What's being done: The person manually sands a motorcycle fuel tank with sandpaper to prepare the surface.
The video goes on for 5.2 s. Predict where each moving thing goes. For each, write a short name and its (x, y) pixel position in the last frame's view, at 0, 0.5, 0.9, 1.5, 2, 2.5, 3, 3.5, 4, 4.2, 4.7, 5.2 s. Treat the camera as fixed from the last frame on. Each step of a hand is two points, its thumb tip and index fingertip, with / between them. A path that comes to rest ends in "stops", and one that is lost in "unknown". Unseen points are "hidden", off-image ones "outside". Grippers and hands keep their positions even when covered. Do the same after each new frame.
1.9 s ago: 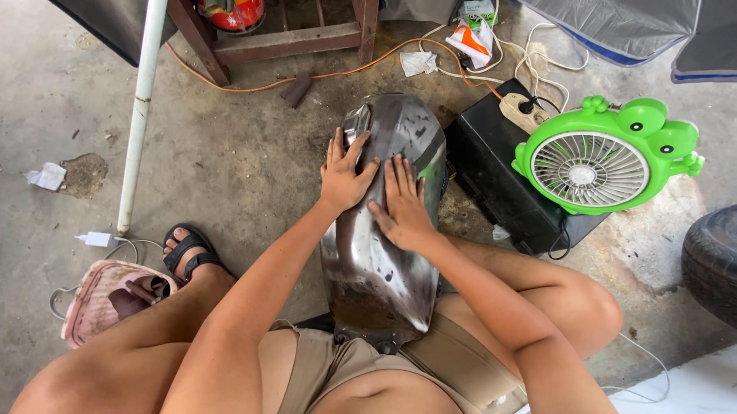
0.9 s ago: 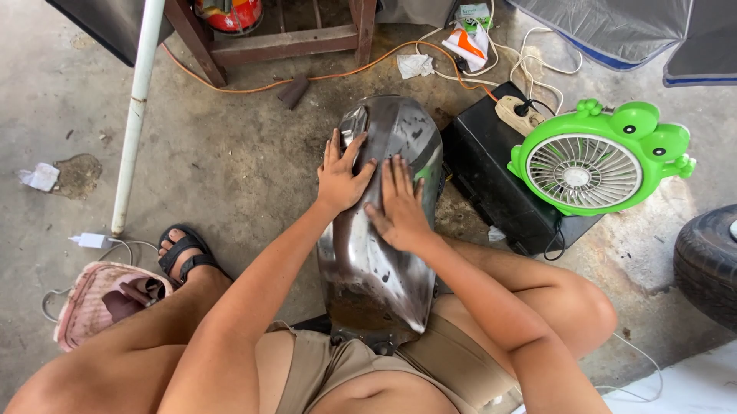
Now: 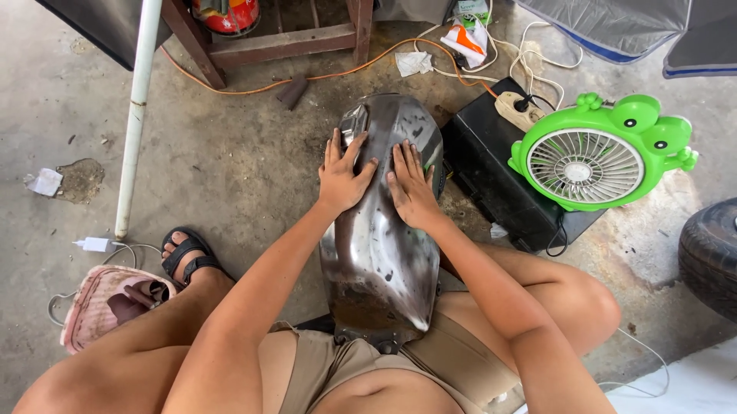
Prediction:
small piece of brown sandpaper: (405, 158) (405, 159) (405, 160) (408, 157) (409, 153) (403, 165) (404, 169) (414, 155) (406, 171) (407, 171) (407, 160) (394, 176)
right hand: (385, 176)/(396, 146) (392, 175)/(392, 149) (392, 177)/(392, 152) (386, 174)/(398, 143) (387, 173)/(399, 140) (377, 191)/(395, 151) (379, 198)/(396, 156) (384, 183)/(406, 146) (377, 197)/(397, 157) (375, 196)/(395, 158) (376, 187)/(397, 152) (365, 209)/(385, 166)

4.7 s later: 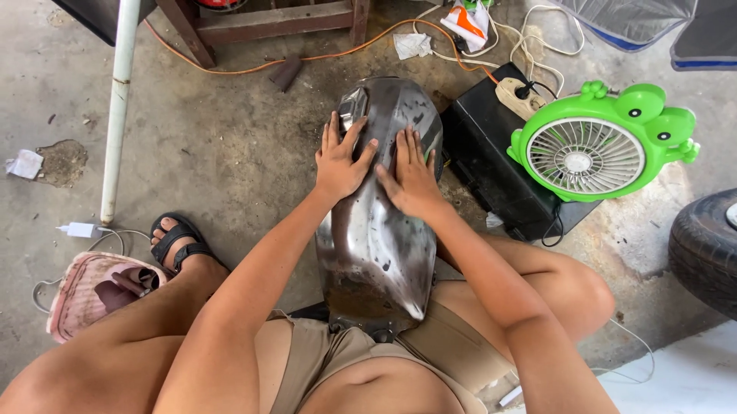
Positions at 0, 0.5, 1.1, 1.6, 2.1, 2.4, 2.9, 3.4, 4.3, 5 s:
small piece of brown sandpaper: (408, 143) (394, 159) (407, 140) (391, 158) (409, 139) (400, 151) (413, 133) (395, 157) (405, 140) (405, 141)
right hand: (375, 170)/(397, 134) (363, 193)/(385, 148) (375, 166)/(395, 131) (362, 186)/(380, 145) (377, 160)/(397, 126) (374, 179)/(389, 139) (380, 162)/(403, 124) (364, 185)/(387, 141) (373, 168)/(393, 129) (371, 168)/(390, 128)

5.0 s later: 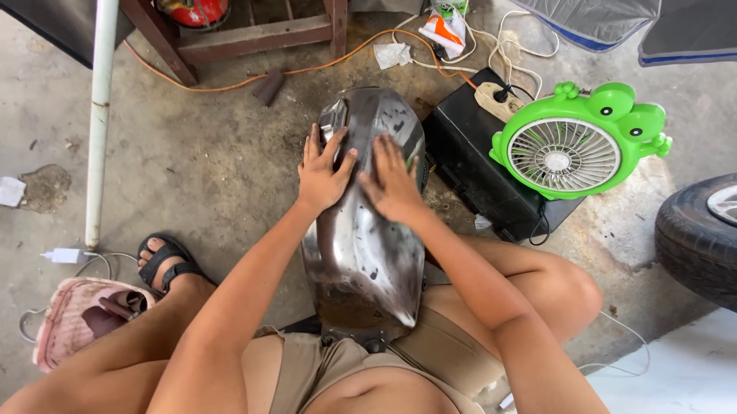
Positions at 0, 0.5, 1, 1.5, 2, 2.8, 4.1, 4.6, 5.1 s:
small piece of brown sandpaper: (387, 151) (383, 160) (378, 163) (394, 147) (381, 170) (389, 163) (387, 166) (387, 164) (393, 153)
right hand: (355, 179)/(372, 139) (355, 191)/(374, 148) (353, 197)/(368, 152) (362, 176)/(382, 137) (349, 200)/(370, 154) (360, 190)/(381, 151) (362, 190)/(381, 149) (357, 191)/(376, 152) (362, 178)/(382, 141)

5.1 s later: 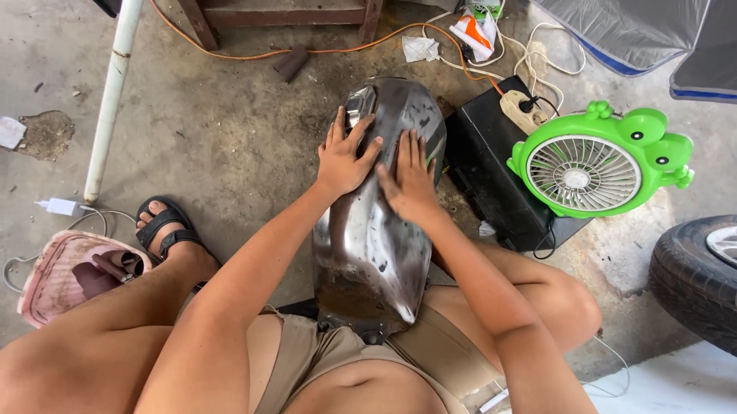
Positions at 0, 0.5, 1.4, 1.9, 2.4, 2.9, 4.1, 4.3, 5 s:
small piece of brown sandpaper: (410, 146) (399, 156) (399, 159) (403, 154) (401, 154) (401, 154) (406, 148) (395, 158) (405, 151)
right hand: (377, 168)/(400, 133) (365, 183)/(391, 144) (367, 178)/(393, 141) (372, 177)/(392, 140) (371, 180)/(393, 143) (372, 180)/(392, 142) (372, 169)/(396, 135) (363, 182)/(384, 145) (370, 172)/(396, 139)

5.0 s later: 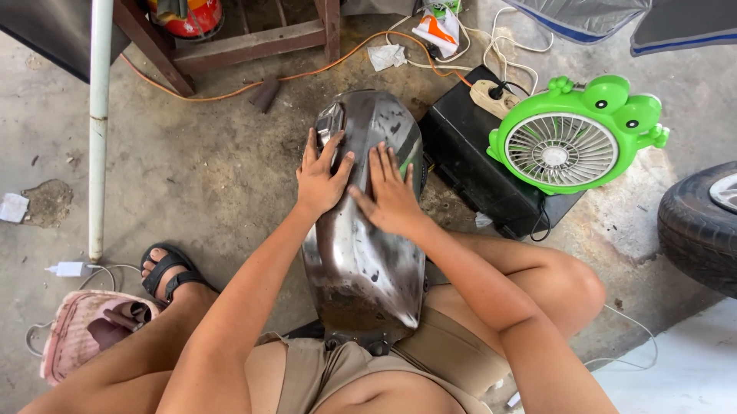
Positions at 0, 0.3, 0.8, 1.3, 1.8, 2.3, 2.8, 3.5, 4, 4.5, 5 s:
small piece of brown sandpaper: (382, 160) (378, 169) (386, 154) (376, 169) (393, 155) (390, 164) (391, 198) (369, 179) (374, 175) (371, 175) (369, 179)
right hand: (350, 187)/(373, 149) (342, 199)/(368, 159) (349, 180)/(374, 147) (340, 203)/(369, 161) (355, 187)/(383, 144) (355, 199)/(381, 153) (367, 224)/(383, 187) (353, 191)/(361, 162) (367, 182)/(364, 162) (369, 186)/(362, 169) (371, 190)/(360, 174)

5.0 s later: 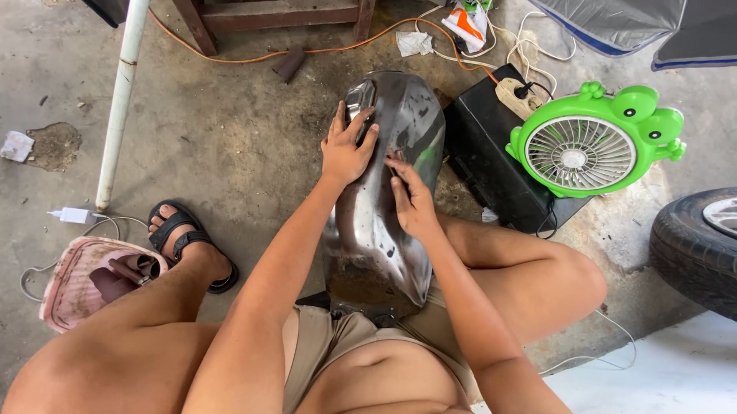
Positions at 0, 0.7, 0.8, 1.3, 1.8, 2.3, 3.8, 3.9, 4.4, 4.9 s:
small piece of brown sandpaper: (394, 160) (408, 128) (404, 133) (396, 153) (383, 158) (382, 159) (385, 141) (393, 121) (404, 122) (403, 125)
right hand: (395, 171)/(385, 154) (405, 139)/(399, 119) (401, 142)/(395, 121) (392, 158)/(388, 139) (385, 168)/(378, 148) (383, 167)/(373, 148) (389, 154)/(373, 137) (397, 136)/(381, 121) (403, 132)/(393, 118) (399, 139)/(394, 125)

